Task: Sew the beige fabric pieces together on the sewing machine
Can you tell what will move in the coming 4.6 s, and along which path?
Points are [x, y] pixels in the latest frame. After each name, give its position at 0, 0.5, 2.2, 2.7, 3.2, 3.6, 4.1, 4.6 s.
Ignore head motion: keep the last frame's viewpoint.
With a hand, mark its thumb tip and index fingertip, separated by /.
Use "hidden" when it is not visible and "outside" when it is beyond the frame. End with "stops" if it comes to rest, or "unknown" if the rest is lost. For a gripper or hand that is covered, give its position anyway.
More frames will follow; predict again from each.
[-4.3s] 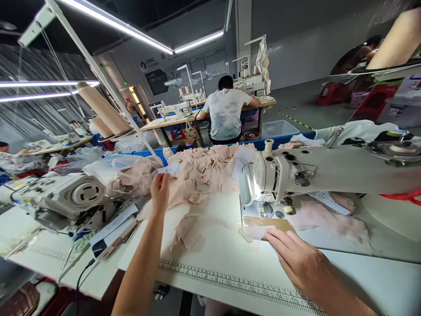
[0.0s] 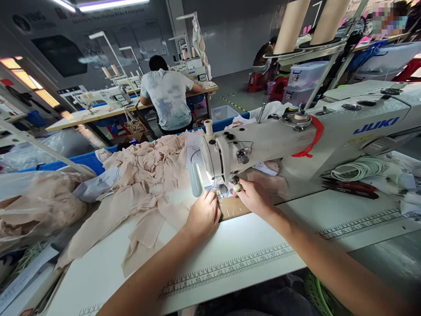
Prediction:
beige fabric piece with pale pink panel: [146, 232] [146, 232] [215, 310] hidden hidden hidden hidden hidden
sheer beige fabric piece: [179, 216] [191, 220] hidden hidden hidden hidden hidden hidden
left hand: [217, 205]/[222, 201] [201, 191]/[204, 188] outside [258, 285]/[263, 274] [250, 186]/[249, 179] [250, 191]/[248, 198] [191, 213]/[191, 211] [147, 196]/[152, 198]
right hand: [233, 185]/[235, 194] [233, 193]/[233, 199] [244, 281]/[246, 279] [277, 191]/[271, 193] [264, 176]/[263, 181] [266, 183]/[264, 186] [265, 176]/[265, 175] [264, 179]/[263, 177]

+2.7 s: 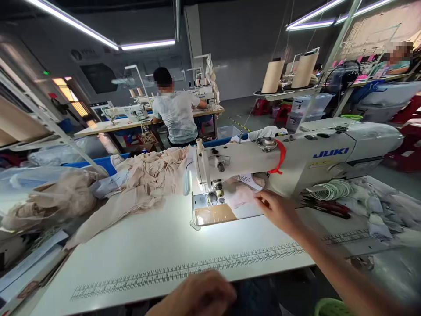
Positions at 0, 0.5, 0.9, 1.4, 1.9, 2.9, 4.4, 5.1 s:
pale pink fabric panel: hidden [243, 194] [243, 195] [244, 196] [240, 199] [212, 215] stops
sheer beige fabric piece: hidden hidden hidden [139, 197] [139, 199] [137, 228] [161, 229] [156, 234]
left hand: [227, 276]/[234, 270] [237, 196]/[237, 191] [235, 200]/[233, 206] [183, 215]/[184, 214] [148, 196]/[152, 199] [165, 208]/[159, 213] [201, 210]/[199, 213] [204, 223]/[211, 217]
right hand: [258, 202]/[254, 204] [250, 189]/[249, 194] [252, 196]/[251, 199] [252, 189]/[253, 189] [249, 192]/[250, 190] [219, 225]/[214, 225] [214, 215]/[210, 215] [213, 217]/[208, 213]

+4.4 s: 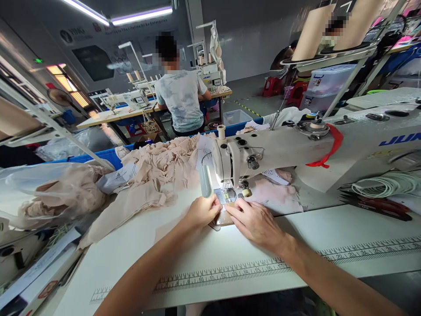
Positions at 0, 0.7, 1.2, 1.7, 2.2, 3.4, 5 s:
pale pink fabric panel: [227, 213] [228, 213] [221, 208] [221, 207] [221, 206] [218, 212] hidden
sheer beige fabric piece: [176, 232] [172, 241] [178, 225] [177, 224] [178, 221] [174, 229] [151, 234]
left hand: [217, 207]/[216, 210] [224, 224]/[231, 217] [226, 210]/[230, 207] [225, 211]/[232, 204] [224, 207]/[229, 201] [201, 205]/[204, 210] [138, 191]/[136, 193]
right hand: [235, 214]/[229, 213] [233, 216]/[226, 211] [243, 201]/[239, 203] unknown

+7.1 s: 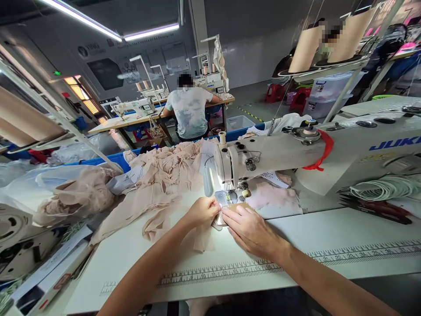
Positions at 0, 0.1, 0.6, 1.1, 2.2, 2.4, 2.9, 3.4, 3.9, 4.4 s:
pale pink fabric panel: [224, 217] [224, 217] [224, 218] [228, 216] [227, 216] [227, 212] [225, 207] [225, 208] [225, 206] [225, 214]
sheer beige fabric piece: [203, 235] [203, 235] [202, 237] [203, 235] [189, 231] [186, 229] [187, 222] [186, 221] [186, 218] [207, 223]
left hand: [221, 208]/[216, 211] [223, 208]/[218, 212] [218, 210]/[217, 214] [218, 207]/[216, 211] [224, 223]/[230, 215] [225, 219]/[230, 211] [228, 213]/[231, 211] [228, 212]/[230, 209] [226, 208]/[230, 205] [207, 194]/[210, 193]
right hand: [230, 226]/[223, 220] [231, 225]/[224, 222] [234, 223]/[228, 223] [241, 216]/[233, 218] [235, 217]/[226, 211] [244, 208]/[236, 208] [250, 203]/[243, 206] [243, 192]/[243, 196] [242, 191]/[245, 202] [229, 216]/[224, 211]

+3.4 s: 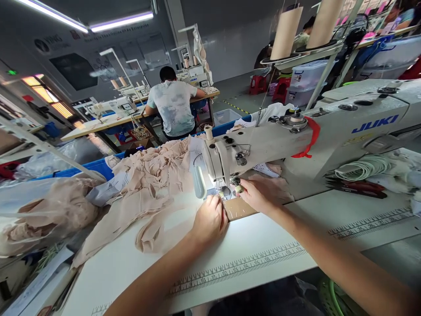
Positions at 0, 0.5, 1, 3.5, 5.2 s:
sheer beige fabric piece: [180, 225] [180, 222] [203, 224] hidden hidden
left hand: [222, 210]/[225, 206] [220, 206]/[224, 202] [199, 194]/[203, 193] [261, 264]/[271, 254] [162, 202]/[164, 203]
right hand: [236, 187]/[236, 191] [235, 186]/[239, 197] [224, 214]/[219, 209] [272, 185]/[271, 187] unknown

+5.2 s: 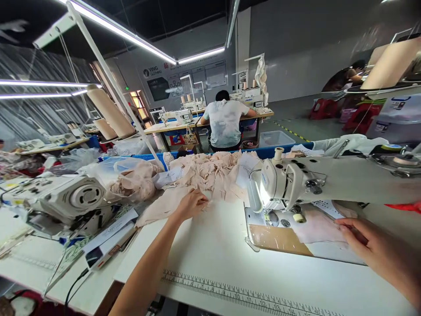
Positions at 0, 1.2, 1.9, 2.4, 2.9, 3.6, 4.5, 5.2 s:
pale pink fabric panel: hidden [268, 233] [263, 234] [266, 236] [267, 236] [267, 235] [264, 237] [258, 230]
sheer beige fabric piece: [191, 202] [203, 228] [186, 239] [229, 238] [226, 235] [225, 235] [225, 239] [219, 229]
left hand: [205, 201]/[206, 203] [228, 225]/[228, 222] [217, 217]/[210, 224] [265, 231]/[256, 230] [261, 231]/[254, 229] [269, 236]/[254, 227] [261, 226]/[263, 231] [262, 237]/[266, 235]

